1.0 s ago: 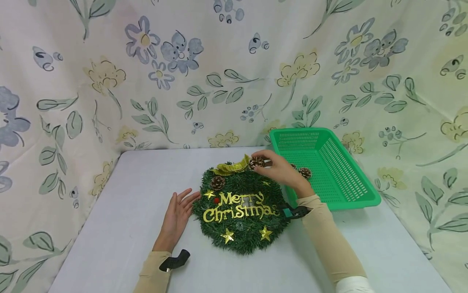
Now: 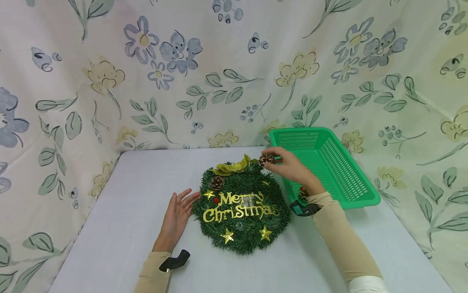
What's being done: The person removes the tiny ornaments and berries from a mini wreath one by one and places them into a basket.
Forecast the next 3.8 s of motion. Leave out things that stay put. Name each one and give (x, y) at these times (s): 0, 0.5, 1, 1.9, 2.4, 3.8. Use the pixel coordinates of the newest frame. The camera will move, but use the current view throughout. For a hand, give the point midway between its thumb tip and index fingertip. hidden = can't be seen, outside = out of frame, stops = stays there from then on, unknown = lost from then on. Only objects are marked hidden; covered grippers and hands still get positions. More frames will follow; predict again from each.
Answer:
small frosted pine cone: (266, 160) (273, 157) (279, 154) (290, 147) (295, 145) (302, 147)
right hand: (263, 160) (269, 157) (276, 152) (288, 146) (292, 143) (300, 146)

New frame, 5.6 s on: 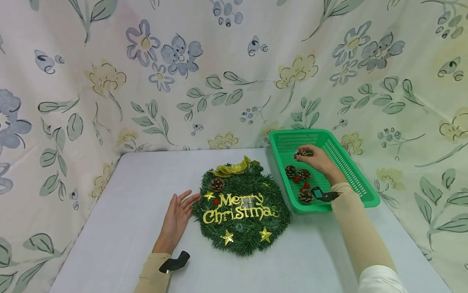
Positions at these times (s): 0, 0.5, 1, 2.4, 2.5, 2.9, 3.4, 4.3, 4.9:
right hand: (297, 153) (298, 154) (298, 154) (280, 144) (278, 144) (268, 147) (260, 151) (245, 157) (233, 161)

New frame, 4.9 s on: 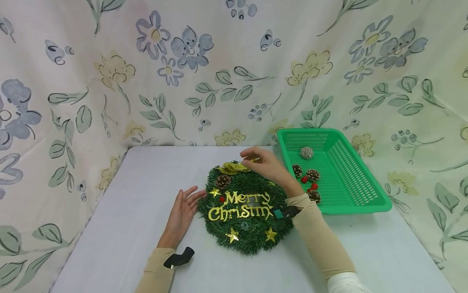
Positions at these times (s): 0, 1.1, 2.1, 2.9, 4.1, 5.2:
right hand: (241, 159) (228, 171) (222, 182) (219, 188) (217, 195) (219, 200)

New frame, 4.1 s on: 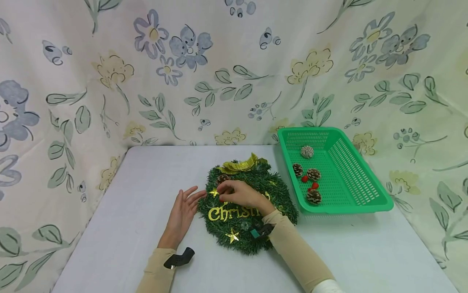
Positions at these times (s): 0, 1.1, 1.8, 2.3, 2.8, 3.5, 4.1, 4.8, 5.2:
small red berry: (222, 199) (222, 199) (222, 199) (222, 200) (221, 199) (222, 197) (223, 195) (227, 188) (233, 183)
right hand: (217, 195) (219, 200) (219, 200) (218, 201) (218, 200) (219, 202) (221, 199) (226, 190) (230, 186)

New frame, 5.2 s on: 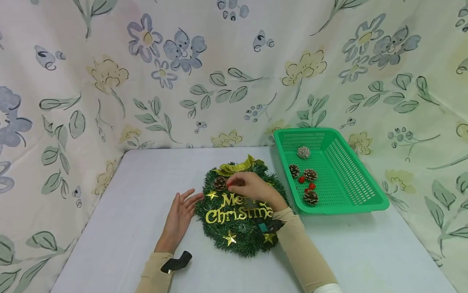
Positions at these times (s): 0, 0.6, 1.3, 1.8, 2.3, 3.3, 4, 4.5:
small red berry: (229, 186) (234, 180) (244, 174) (252, 170) (258, 166) (270, 159) (284, 154) (290, 153)
right hand: (227, 189) (232, 183) (241, 176) (249, 171) (257, 167) (269, 160) (282, 155) (289, 154)

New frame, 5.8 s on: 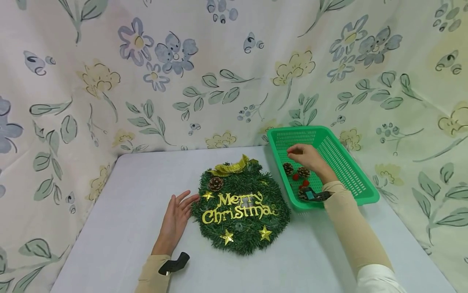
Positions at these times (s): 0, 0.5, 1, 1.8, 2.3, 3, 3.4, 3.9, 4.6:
right hand: (288, 153) (288, 154) (288, 155) (282, 149) (271, 145) (252, 146) (243, 147) (230, 152) (221, 160)

